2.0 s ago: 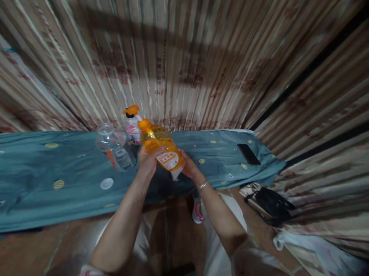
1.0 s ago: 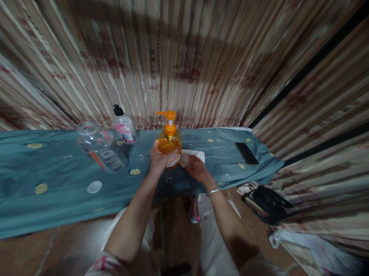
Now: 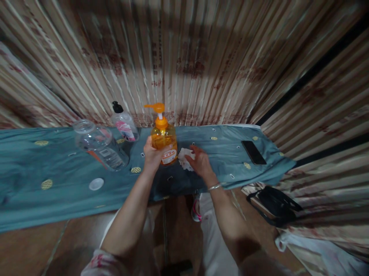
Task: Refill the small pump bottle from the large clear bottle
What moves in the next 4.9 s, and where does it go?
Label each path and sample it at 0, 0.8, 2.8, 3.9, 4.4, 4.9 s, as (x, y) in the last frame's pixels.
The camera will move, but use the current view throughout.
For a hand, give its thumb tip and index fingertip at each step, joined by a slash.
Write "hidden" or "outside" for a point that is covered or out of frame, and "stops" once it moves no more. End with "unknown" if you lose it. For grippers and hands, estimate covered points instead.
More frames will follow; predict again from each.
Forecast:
orange pump bottle: (164, 140) (175, 139) (219, 116) (214, 124) stops
white tissue: (186, 159) (196, 162) (196, 162) (193, 162) (183, 165) (183, 165)
left hand: (171, 144)/(159, 137) (172, 153)/(168, 142) (214, 131)/(206, 117) (155, 168)/(153, 159) (134, 168)/(134, 158) (140, 170)/(139, 159)
right hand: (185, 157)/(187, 147) (167, 155)/(174, 143) (214, 129)/(212, 123) (184, 159)/(181, 161) (162, 150)/(158, 150) (117, 117)/(123, 115)

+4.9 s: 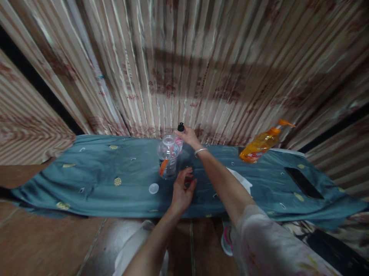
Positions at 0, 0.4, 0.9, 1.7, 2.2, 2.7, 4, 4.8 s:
small clear bottle with pink label: (178, 141) (199, 160) (203, 170) (206, 176) (201, 173) (200, 173) (198, 173) (202, 182)
black pump cap: (181, 127) (212, 145) (214, 154) (215, 154) (213, 155) (213, 156) (212, 157) (205, 160)
left hand: (194, 180)/(193, 169) (202, 179)/(186, 160) (212, 184)/(199, 160) (213, 186)/(201, 168) (208, 185)/(196, 163) (205, 185)/(194, 163) (201, 185)/(192, 164) (203, 195)/(192, 169)
right hand: (173, 131)/(176, 130) (203, 145)/(204, 150) (202, 156)/(202, 159) (211, 158)/(209, 156) (210, 159)/(205, 154) (209, 161)/(206, 152) (209, 162)/(205, 154) (201, 162)/(200, 159)

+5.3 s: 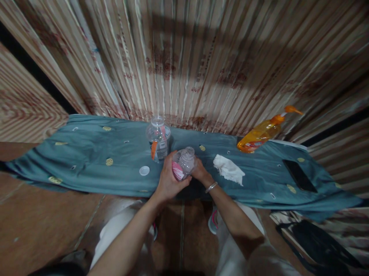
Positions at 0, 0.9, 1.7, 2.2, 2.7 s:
small clear bottle with pink label: (183, 164) (174, 157) (198, 151) (213, 151) (212, 150)
left hand: (188, 176)/(177, 153) (186, 167)/(164, 147) (171, 157)/(163, 148) (168, 154)/(151, 140) (170, 153)/(156, 141)
right hand: (182, 164)/(180, 162) (187, 157)/(180, 153) (190, 169)/(191, 159) (204, 165)/(207, 159) (202, 163)/(205, 157)

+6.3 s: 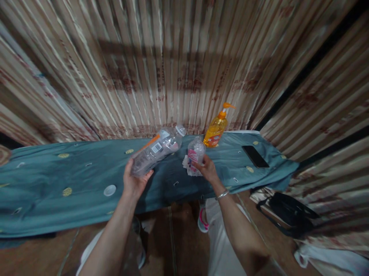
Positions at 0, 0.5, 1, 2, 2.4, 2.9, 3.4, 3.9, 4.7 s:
large clear bottle with orange label: (157, 151) (150, 151) (149, 150) (145, 149) stops
left hand: (135, 157)/(139, 155) (127, 154)/(130, 153) (125, 152)/(129, 151) (121, 148)/(122, 148) stops
right hand: (192, 162)/(197, 159) (190, 162)/(195, 158) (188, 162)/(193, 153) stops

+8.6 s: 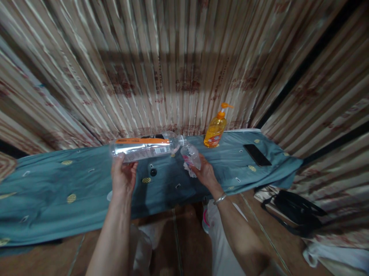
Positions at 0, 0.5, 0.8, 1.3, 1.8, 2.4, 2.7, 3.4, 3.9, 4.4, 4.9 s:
left hand: (124, 152)/(124, 153) (123, 151)/(127, 151) (128, 154)/(126, 154) (133, 155)/(127, 153) (133, 155)/(127, 152) (134, 155)/(127, 153) (134, 155)/(127, 152) (133, 155)/(128, 153) (127, 154)/(128, 151) stops

